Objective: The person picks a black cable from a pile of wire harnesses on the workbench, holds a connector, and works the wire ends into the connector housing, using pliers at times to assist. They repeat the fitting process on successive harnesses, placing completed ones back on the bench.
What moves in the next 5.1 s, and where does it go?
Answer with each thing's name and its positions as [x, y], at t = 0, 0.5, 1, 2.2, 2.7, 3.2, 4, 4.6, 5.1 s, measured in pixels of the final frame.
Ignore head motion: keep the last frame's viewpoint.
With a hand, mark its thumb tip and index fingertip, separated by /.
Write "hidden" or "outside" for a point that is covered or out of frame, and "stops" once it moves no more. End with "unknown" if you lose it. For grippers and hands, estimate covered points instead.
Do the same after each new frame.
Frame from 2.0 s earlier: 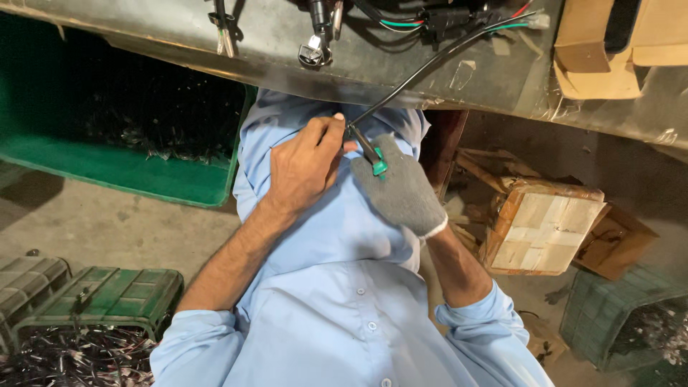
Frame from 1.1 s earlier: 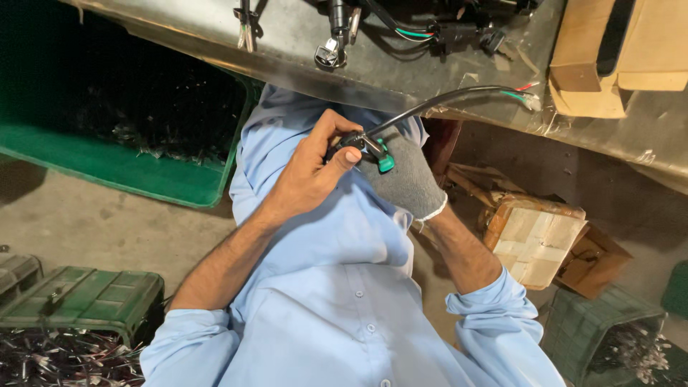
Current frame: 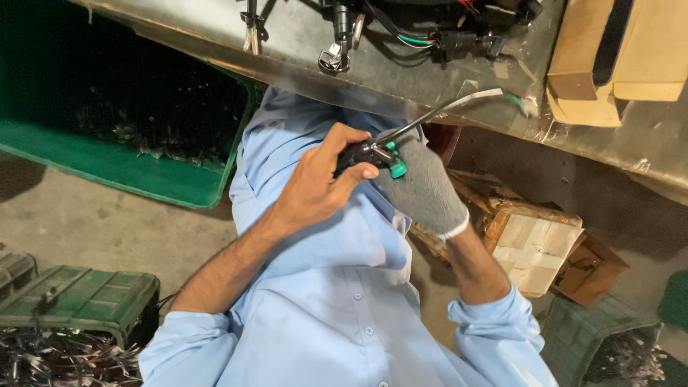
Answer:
green-handled pliers: [392, 162] [413, 138] [437, 77] [438, 77] [435, 76] [446, 77] stops
black cable harness with switch: [419, 120] [177, 115] hidden hidden hidden hidden hidden hidden hidden
black cable harness with switch: hidden hidden hidden hidden hidden hidden [366, 146] [446, 91] [481, 135]
left hand: [376, 170]/[365, 139] [271, 140]/[240, 127] [314, 230]/[224, 255] [405, 306]/[398, 322] unknown
right hand: [375, 169]/[385, 149] [389, 136]/[414, 111] [406, 83]/[449, 49] [408, 83]/[449, 48] [408, 82]/[449, 48] [420, 136]/[424, 87] [377, 165]/[379, 150] [413, 129]/[396, 129] [410, 153]/[395, 144]

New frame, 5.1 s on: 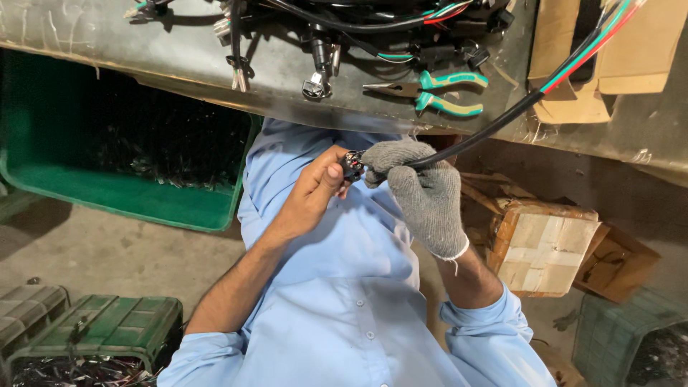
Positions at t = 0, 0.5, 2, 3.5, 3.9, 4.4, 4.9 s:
green-handled pliers: [426, 92] [426, 92] [426, 92] [377, 176] [372, 184] [370, 180] [368, 177]
black cable harness with switch: [464, 144] [458, 143] [417, 134] [413, 135] [393, 117] [393, 118] [399, 116]
left hand: [337, 165]/[360, 168] [351, 177]/[346, 150] [365, 174]/[367, 160] [349, 189]/[344, 170] [349, 177]/[330, 150] [346, 175]/[333, 153] [339, 163]/[337, 141]
right hand: [395, 168]/[382, 160] [395, 167]/[396, 157] [365, 175]/[371, 164] [369, 176]/[369, 161] [358, 193]/[368, 174] [356, 190]/[369, 170] [350, 185]/[367, 174]

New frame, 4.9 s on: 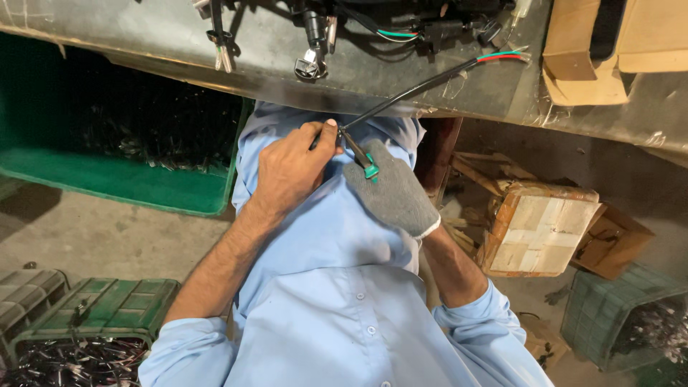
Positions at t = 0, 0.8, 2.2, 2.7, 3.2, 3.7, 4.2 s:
green-handled pliers: [367, 162] [377, 157] [374, 152] [402, 75] [414, 69] stops
black cable harness with switch: [400, 97] [424, 107] [273, 109] hidden hidden hidden hidden
black cable harness with switch: hidden hidden hidden hidden outside [365, 165] [307, 128]
left hand: [337, 148]/[334, 125] [343, 163]/[343, 147] [282, 152]/[256, 132] [294, 50]/[309, 24] outside [342, 167]/[309, 142] [216, 89]/[162, 49]
right hand: [348, 171]/[365, 159] [361, 163]/[363, 136] [364, 163]/[367, 133] [379, 87]/[406, 60] [493, 96]/[521, 64] [386, 174]/[384, 152] [376, 159]/[367, 138]

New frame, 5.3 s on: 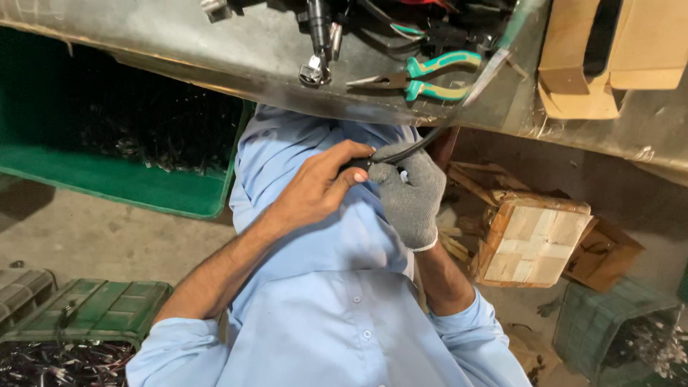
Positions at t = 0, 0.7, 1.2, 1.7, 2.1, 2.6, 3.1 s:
green-handled pliers: [416, 80] [416, 80] [368, 167] [376, 163] [368, 170] [358, 165] [360, 160]
black cable harness with switch: [432, 135] [399, 95] [412, 110] [409, 113] [404, 90] [404, 91] [403, 97]
left hand: [362, 173]/[367, 153] [335, 138]/[342, 124] [353, 174]/[341, 143] [347, 169]/[346, 151] [349, 158]/[334, 127] [335, 145]/[327, 119] [333, 154]/[328, 137]
right hand: [370, 167]/[379, 155] [387, 135]/[421, 102] [348, 167]/[355, 143] [359, 161]/[364, 147] [351, 176]/[367, 164] [344, 173]/[357, 154] [343, 166]/[351, 147]

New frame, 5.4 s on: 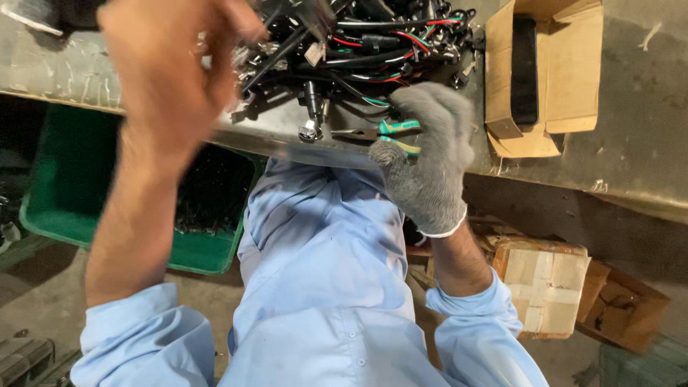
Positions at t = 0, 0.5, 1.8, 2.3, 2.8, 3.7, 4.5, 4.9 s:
green-handled pliers: [385, 134] [385, 134] [385, 134] [385, 134] [385, 134] [364, 202] [360, 206] [359, 206]
black cable harness with switch: [301, 22] [339, 183] [414, 158] [420, 169] [400, 155] [392, 170] [380, 146] [381, 146]
left hand: [259, 77]/[280, 62] [314, 166]/[298, 152] [345, 205]/[350, 191] [358, 205]/[362, 190] [340, 189]/[344, 177] [341, 214]/[339, 200] [340, 197]/[324, 176] [340, 197]/[323, 176]
right hand: [364, 147]/[397, 103] [362, 193]/[361, 178] [354, 202]/[361, 184] [363, 206]/[374, 190] [366, 188]/[369, 177] [356, 205]/[358, 194] [346, 215]/[356, 198] [346, 214]/[356, 197]

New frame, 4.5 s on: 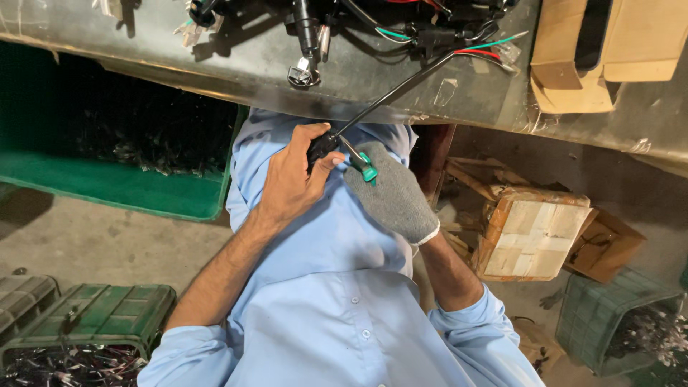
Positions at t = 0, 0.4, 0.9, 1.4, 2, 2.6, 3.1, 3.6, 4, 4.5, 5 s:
green-handled pliers: [364, 166] [363, 164] [358, 161] [354, 159] [351, 155] [376, 155] [391, 73] [408, 75] stops
black cable harness with switch: [392, 92] [394, 92] [398, 100] [394, 95] [389, 92] [224, 172] hidden hidden hidden hidden hidden
black cable harness with switch: hidden hidden hidden hidden hidden hidden hidden outside [346, 115] [369, 159] [428, 97]
left hand: [341, 156]/[322, 129] [341, 156]/[321, 129] [336, 148]/[328, 121] [328, 139]/[322, 113] [335, 150]/[316, 114] [265, 168]/[215, 138] outside [350, 9]/outside [296, 117]/[293, 92] [332, 156]/[304, 147] [338, 163]/[335, 130]
right hand: [348, 175]/[359, 154] [348, 174]/[359, 152] [339, 167]/[354, 155] [336, 170]/[349, 149] [333, 163]/[346, 150] [357, 158]/[366, 132] [378, 82]/[400, 66] [412, 92]/[476, 48] [400, 149]/[399, 132] [365, 178]/[362, 139] [376, 135]/[362, 138]

